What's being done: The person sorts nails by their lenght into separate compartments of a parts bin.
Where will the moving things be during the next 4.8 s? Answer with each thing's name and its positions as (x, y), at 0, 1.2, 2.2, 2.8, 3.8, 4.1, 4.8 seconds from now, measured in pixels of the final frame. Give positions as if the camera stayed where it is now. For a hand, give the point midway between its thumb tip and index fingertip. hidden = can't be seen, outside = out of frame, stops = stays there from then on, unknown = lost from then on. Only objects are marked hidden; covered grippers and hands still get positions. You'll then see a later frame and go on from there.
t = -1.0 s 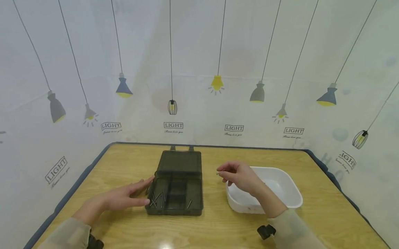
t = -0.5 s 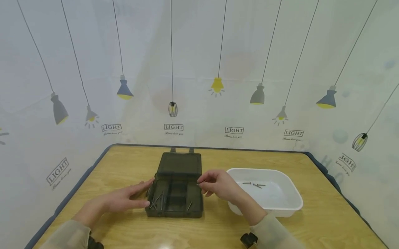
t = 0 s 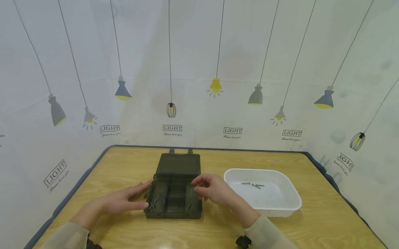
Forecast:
short metal nail: (193, 187) (189, 200) stops
short metal nail: (256, 186) (256, 186) (256, 187) (255, 187) (248, 179) (239, 174) (211, 175)
right hand: (195, 185) (253, 179) (252, 186) (252, 186) (247, 176) (238, 171) (212, 172)

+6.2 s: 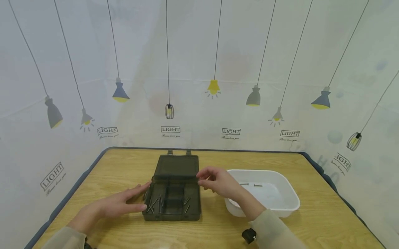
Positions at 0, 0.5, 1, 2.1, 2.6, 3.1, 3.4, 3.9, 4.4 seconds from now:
short metal nail: (244, 184) (244, 184) (244, 184) (247, 187) (247, 190) (247, 192) (246, 190) (243, 181) (235, 174)
right hand: (199, 178) (230, 172) (246, 182) (245, 186) (246, 188) (246, 189) (246, 188) (243, 180) (235, 173)

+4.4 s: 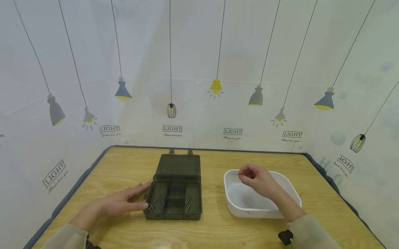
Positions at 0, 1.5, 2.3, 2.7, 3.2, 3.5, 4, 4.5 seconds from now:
short metal nail: (236, 174) (195, 188) (192, 199) stops
short metal nail: hidden (259, 186) (259, 186) (259, 186) (259, 186) (258, 187) (256, 192) (256, 193)
right hand: (237, 174) (199, 185) (216, 178) (248, 175) (255, 184) (254, 186) (254, 190) (254, 190)

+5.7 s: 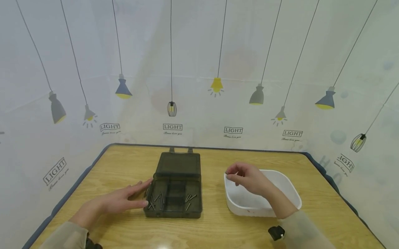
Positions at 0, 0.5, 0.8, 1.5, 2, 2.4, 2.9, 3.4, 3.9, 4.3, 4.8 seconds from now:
dark translucent parts bin hinged lid: (178, 164) (178, 164) (178, 164) (178, 164) (178, 164) (178, 164) (178, 163) (179, 163) (179, 160) (178, 158) (178, 156)
short metal nail: (226, 175) (205, 179) (196, 182) (190, 198) stops
right hand: (226, 174) (206, 177) (197, 181) (194, 181) (195, 169) (198, 164) (198, 164) (199, 167) (199, 166) (200, 164) (201, 161)

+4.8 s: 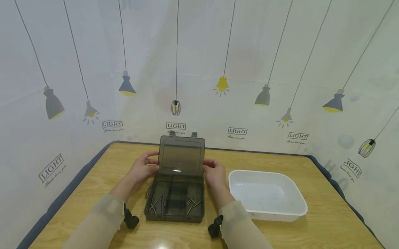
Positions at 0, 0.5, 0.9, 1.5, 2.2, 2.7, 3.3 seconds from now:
dark translucent parts bin hinged lid: (181, 156) (181, 155) (180, 158) (179, 165) (178, 178) (176, 191) (176, 195)
left hand: (162, 158) (160, 148) (158, 148) (156, 157) (152, 176) (152, 197) (154, 201)
right hand: (204, 161) (205, 154) (206, 152) (206, 161) (204, 179) (202, 200) (200, 206)

